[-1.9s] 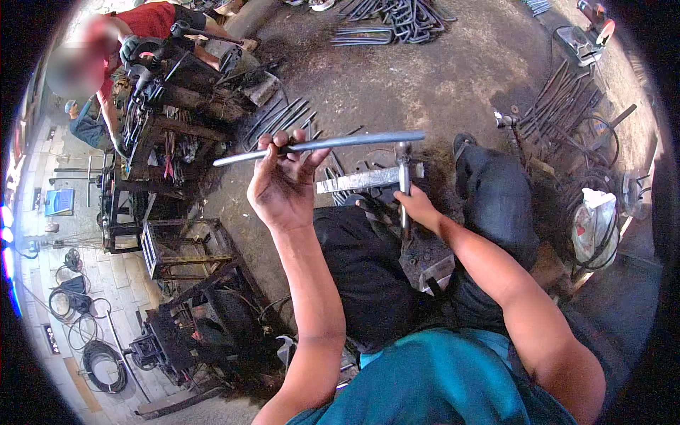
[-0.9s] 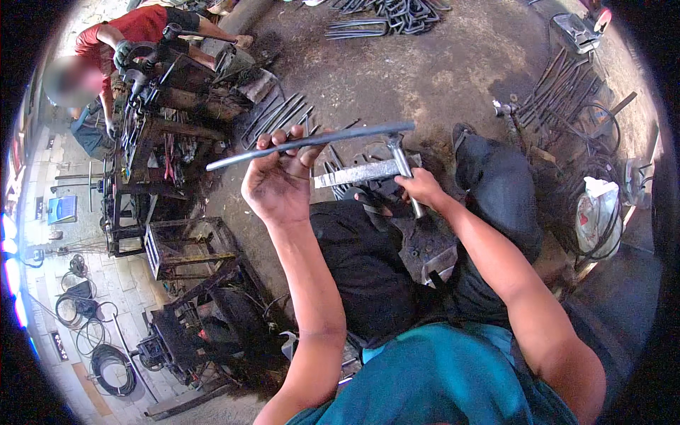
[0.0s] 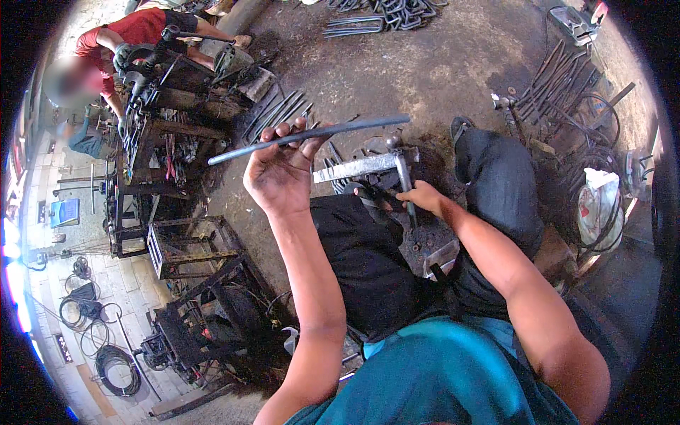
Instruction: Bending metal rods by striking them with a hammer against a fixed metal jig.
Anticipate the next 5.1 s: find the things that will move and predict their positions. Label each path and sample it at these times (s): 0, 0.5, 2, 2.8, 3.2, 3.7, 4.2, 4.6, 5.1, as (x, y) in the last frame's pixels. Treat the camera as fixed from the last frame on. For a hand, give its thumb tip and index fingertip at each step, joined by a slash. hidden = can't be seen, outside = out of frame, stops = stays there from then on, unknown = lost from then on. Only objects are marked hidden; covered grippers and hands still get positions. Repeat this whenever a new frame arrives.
straight steel rod: (308, 135) (305, 136) (345, 143) (343, 143) (315, 146) (442, 169) (427, 180) (434, 173) (428, 181)
ball-peen hammer with metal handle: (404, 175) (403, 174) (426, 173) stops
left hand: (268, 150)/(271, 140) (264, 154)/(267, 143) (285, 148)/(286, 131) (281, 141)/(286, 130) (299, 125)/(307, 128) (445, 175)/(444, 189) (416, 156)/(426, 196) (413, 160)/(419, 201) (421, 157)/(427, 196)
right hand: (397, 197)/(405, 198) (396, 198)/(399, 199) (511, 68)/(431, 21) (495, 73)/(418, 37) (461, 89)/(407, 85) (476, 83)/(404, 86) (480, 87)/(411, 95) (479, 107)/(430, 113) (465, 100)/(438, 120)

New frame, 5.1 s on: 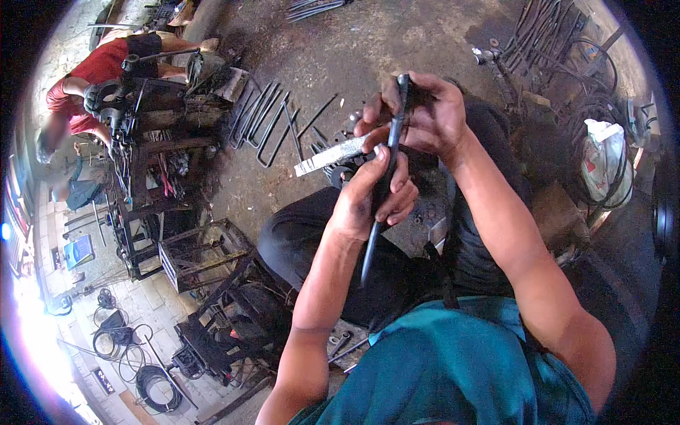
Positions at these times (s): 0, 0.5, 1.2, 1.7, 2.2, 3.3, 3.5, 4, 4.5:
straight steel rod: (387, 172) (355, 181) (373, 158) (382, 151) (377, 155) (386, 163) stops
ball-peen hammer with metal handle: (367, 173) (367, 173) (328, 213) (339, 243) (371, 239) (324, 237) (323, 238) (318, 232) (302, 235)
left hand: (374, 145)/(391, 187) (342, 147)/(354, 163) (373, 158)/(387, 165) (387, 157)/(393, 168) (385, 161)/(388, 173) (390, 172)/(398, 177) stops
right hand: (418, 68)/(385, 100) (384, 144)/(394, 141) (385, 145)/(392, 149) (392, 156)/(409, 165) (387, 145)/(403, 161) (388, 144)/(401, 164) (388, 143)/(399, 164) (382, 133)/(395, 157) (372, 146)/(389, 164)

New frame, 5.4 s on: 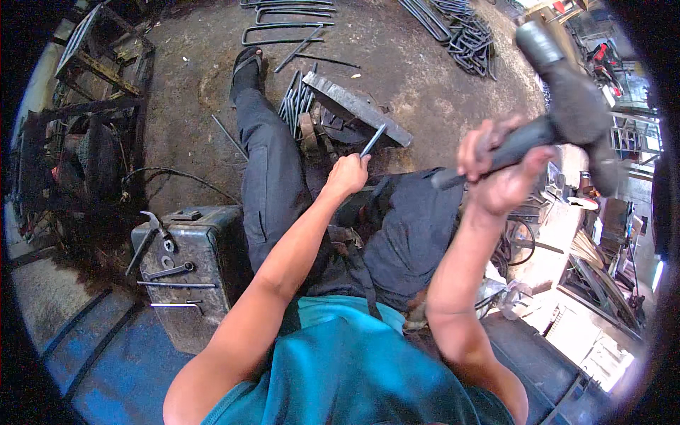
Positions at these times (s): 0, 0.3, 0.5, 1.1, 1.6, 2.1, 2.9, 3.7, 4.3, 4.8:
ball-peen hammer with metal handle: (544, 130) (394, 151) (394, 152) (547, 119) (392, 153) (588, 129) (428, 141) (390, 157) (612, 137) (393, 160)
right hand: (546, 152)/(493, 134) (394, 142)/(389, 163) (397, 140)/(390, 161) (561, 142)/(491, 113) (392, 145)/(389, 168) (614, 174)/(545, 120) (441, 128)/(422, 151) (388, 149)/(386, 169) (642, 191)/(577, 125) (395, 150)/(390, 172)

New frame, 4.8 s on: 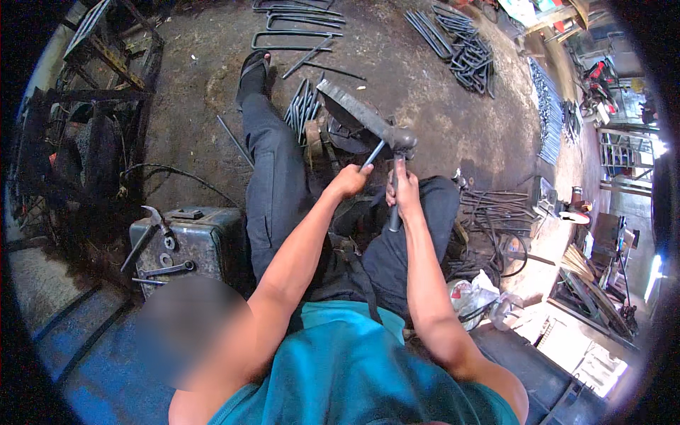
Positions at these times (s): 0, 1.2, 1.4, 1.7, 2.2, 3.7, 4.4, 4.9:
straight steel rod: (371, 158) (376, 159) (376, 153) (373, 153) (372, 155) (400, 177) (394, 178) (383, 178)
ball-peen hammer with metal handle: (398, 170) (401, 176) (421, 164) (573, 134) (402, 170) (392, 164) stops
left hand: (373, 167)/(362, 180) (370, 162)/(364, 175) (367, 161)/(361, 173) (365, 161)/(360, 172) (363, 163)/(357, 171) (406, 184)/(391, 188) (407, 176)/(394, 184) (391, 168)/(387, 189)
right hand: (401, 160)/(395, 182) (383, 177)/(393, 184) (401, 166)/(410, 171) (519, 126)/(529, 125) (384, 174)/(395, 178) (403, 148)/(383, 167) stops

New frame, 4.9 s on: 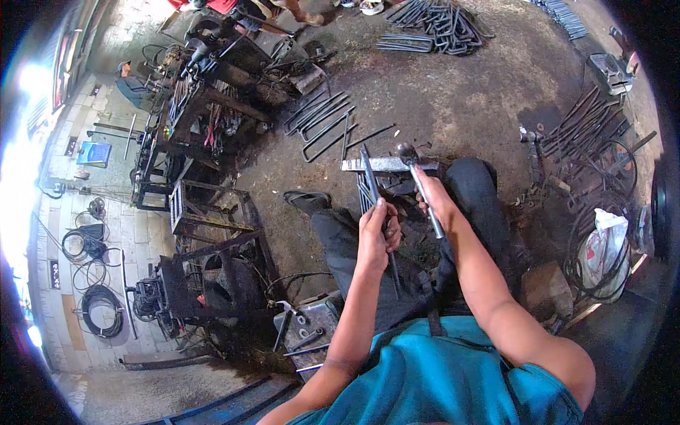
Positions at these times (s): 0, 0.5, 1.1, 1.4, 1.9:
straight steel rod: (379, 210) (381, 213) (392, 186) (402, 192) (412, 191)
left hand: (378, 200)/(392, 214) (377, 198)/(386, 214) (389, 186)/(401, 197) (403, 192)/(408, 202) (410, 196)/(413, 203)

